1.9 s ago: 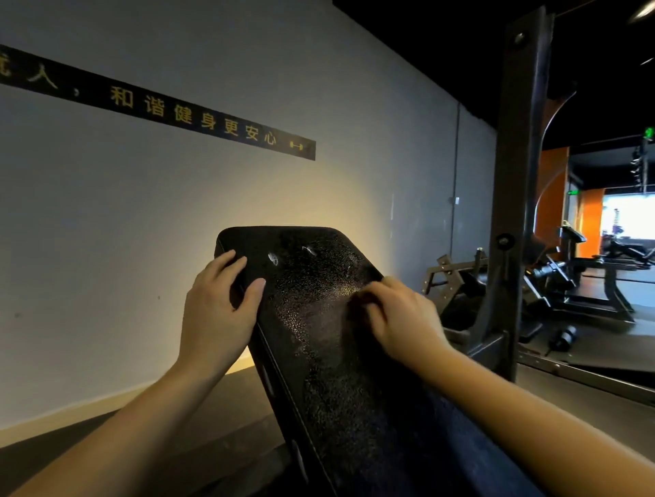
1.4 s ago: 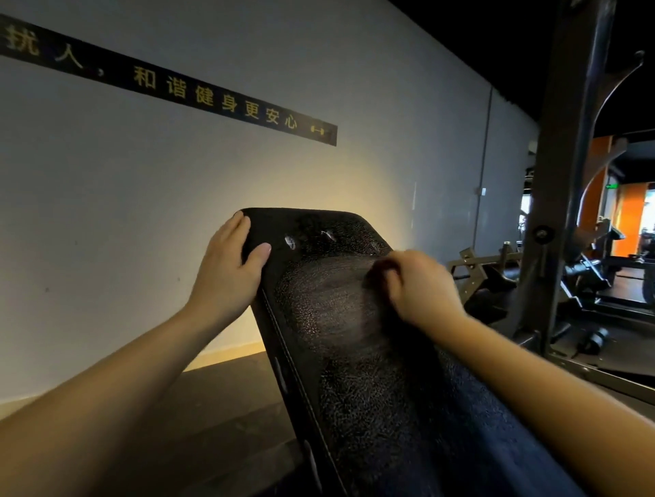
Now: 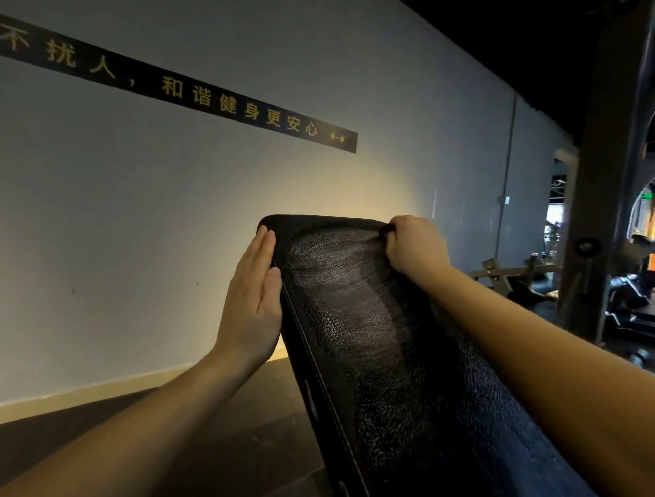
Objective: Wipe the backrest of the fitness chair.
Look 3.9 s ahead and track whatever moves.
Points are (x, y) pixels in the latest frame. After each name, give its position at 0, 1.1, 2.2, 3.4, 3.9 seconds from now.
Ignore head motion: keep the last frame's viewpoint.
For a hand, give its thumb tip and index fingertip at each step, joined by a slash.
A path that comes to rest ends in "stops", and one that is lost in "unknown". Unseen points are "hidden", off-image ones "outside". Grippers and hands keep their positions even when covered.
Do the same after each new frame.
dark red cleaning cloth: (387, 231) (340, 206) (348, 222) (364, 314) (319, 304)
right hand: (395, 235)/(395, 238) (344, 211)/(345, 212) (357, 231)/(345, 223) (374, 310)/(355, 297) (327, 311)/(304, 295)

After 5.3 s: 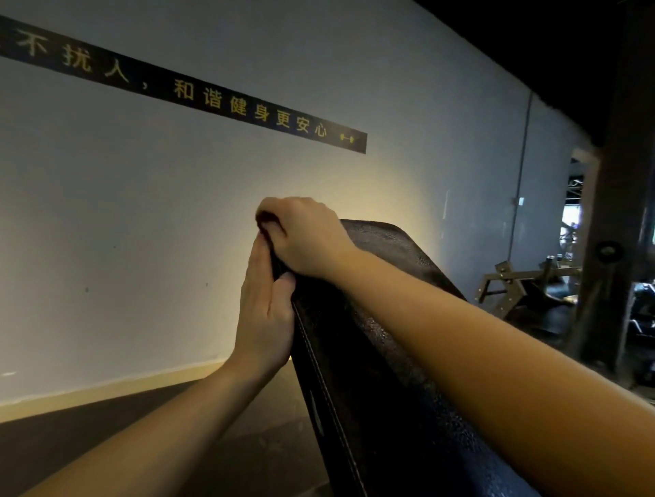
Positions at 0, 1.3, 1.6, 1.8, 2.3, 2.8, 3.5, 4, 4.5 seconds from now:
dark red cleaning cloth: (266, 218) (382, 202) (326, 243) (326, 241) (375, 220) (372, 246) (460, 328) (442, 383) (264, 405)
left hand: (290, 268)/(277, 225) (285, 272)/(266, 233) (285, 271)/(268, 232) (285, 273)/(268, 232) (286, 274)/(267, 233) (284, 273)/(264, 234) (298, 305)/(293, 265) (347, 400)/(350, 382) (228, 350)/(248, 360)
right hand: (274, 221)/(267, 217) (386, 203)/(388, 198) (324, 258)/(317, 240) (333, 260)/(317, 244) (379, 222)/(367, 214) (370, 247)/(360, 236) (463, 335)/(450, 315) (435, 391)/(436, 317) (307, 395)/(305, 347)

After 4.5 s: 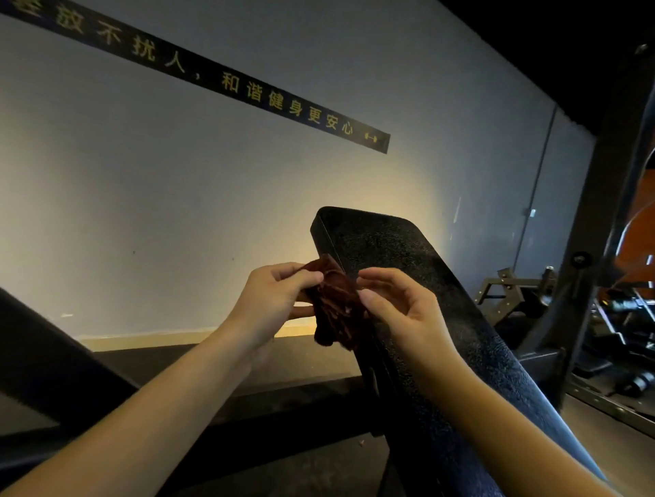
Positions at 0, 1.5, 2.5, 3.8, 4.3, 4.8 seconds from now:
dark red cleaning cloth: (336, 302) (318, 266) (359, 381) (379, 450) (374, 412) (345, 335)
left hand: (316, 274)/(327, 281) (318, 247)/(325, 235) (358, 357)/(363, 342) (383, 420)/(392, 404) (374, 386)/(383, 373) (352, 328)/(357, 315)
right hand: (360, 296)/(359, 276) (362, 268)/(357, 256) (401, 348)/(393, 326) stops

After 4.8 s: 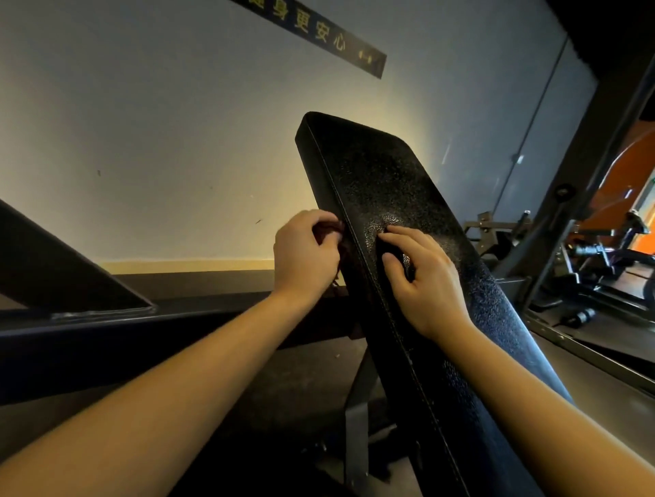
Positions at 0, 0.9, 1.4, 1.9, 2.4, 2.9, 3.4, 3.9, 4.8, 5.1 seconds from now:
dark red cleaning cloth: (330, 241) (306, 215) (360, 311) (370, 333) (380, 384) (360, 364) (402, 456) outside outside (406, 457)
left hand: (337, 234)/(343, 221) (303, 188)/(285, 177) (361, 321)/(363, 300) (372, 342)/(377, 326) (378, 396)/(391, 381) (364, 346)/(364, 320) (404, 442)/(411, 418) (425, 479)/(428, 459) outside (413, 451)/(419, 433)
right hand: (388, 253)/(381, 236) (390, 254)/(381, 235) (390, 254)/(381, 235) (390, 254)/(381, 236) (390, 254)/(382, 234) (461, 379)/(447, 344) stops

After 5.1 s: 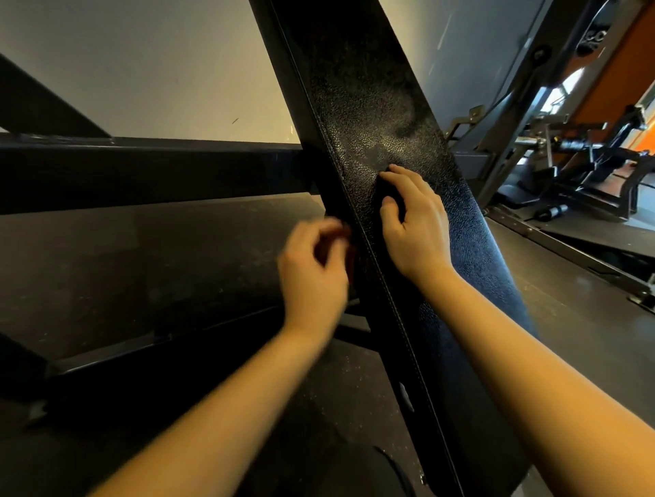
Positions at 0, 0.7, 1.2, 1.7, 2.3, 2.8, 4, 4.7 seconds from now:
dark red cleaning cloth: (335, 246) (393, 385) (383, 374) (394, 398) (384, 376) (363, 300) (369, 340) (341, 257)
left hand: (341, 243)/(345, 229) (400, 376)/(406, 367) (384, 356)/(382, 344) (402, 387)/(403, 377) (389, 358)/(392, 350) (369, 287)/(368, 277) (378, 332)/(385, 324) (344, 251)/(349, 240)
right hand: (386, 198)/(380, 174) (425, 304)/(412, 270) stops

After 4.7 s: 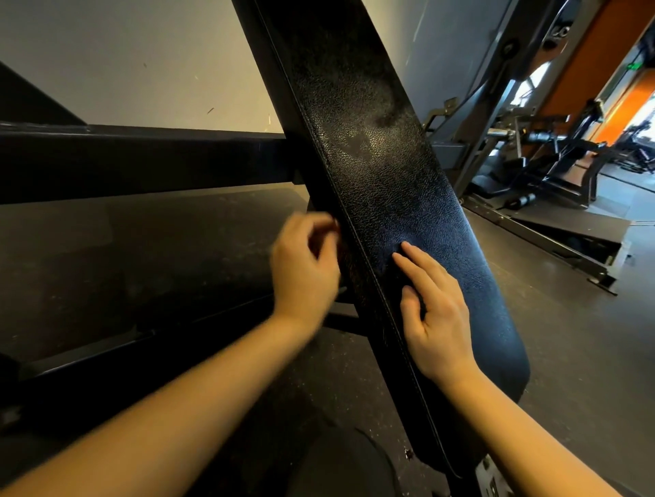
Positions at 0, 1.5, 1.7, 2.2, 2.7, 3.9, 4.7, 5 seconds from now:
dark red cleaning cloth: (327, 244) (324, 210) (372, 346) (386, 382) (402, 411) (382, 405) (263, 19) outside
left hand: (330, 238)/(334, 227) (321, 211)/(318, 196) (370, 341)/(374, 325) (380, 366)/(383, 353) (389, 387)/(392, 376) (386, 387)/(378, 375) (265, 3)/outside outside
right hand: (408, 287)/(396, 254) (408, 287)/(397, 254) (409, 286)/(397, 254) (408, 287)/(397, 254) (407, 285)/(395, 255) (407, 287)/(395, 256) (326, 55)/(326, 37) (344, 12)/(335, 5)

